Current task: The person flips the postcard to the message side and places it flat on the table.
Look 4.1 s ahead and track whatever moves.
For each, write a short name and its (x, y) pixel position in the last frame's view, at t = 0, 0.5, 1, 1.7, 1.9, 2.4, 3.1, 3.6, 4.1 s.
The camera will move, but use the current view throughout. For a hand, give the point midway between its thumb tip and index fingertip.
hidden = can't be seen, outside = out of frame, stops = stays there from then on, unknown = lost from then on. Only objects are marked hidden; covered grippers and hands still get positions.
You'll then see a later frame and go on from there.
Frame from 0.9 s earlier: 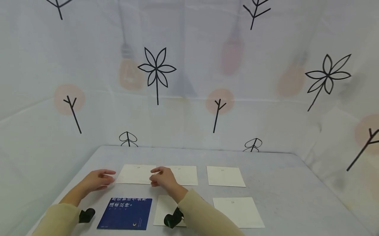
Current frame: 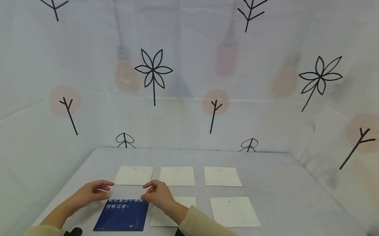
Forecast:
blue postcard with white back: (121, 215) (121, 215) (122, 215) (122, 214) (121, 214) (120, 205) (118, 199) stops
left hand: (116, 190) (113, 203) (110, 211) (109, 211) (109, 208) (104, 204) (99, 202) (100, 200) (99, 198)
right hand: (146, 195) (145, 205) (148, 209) (149, 210) (148, 209) (144, 206) (142, 198) stops

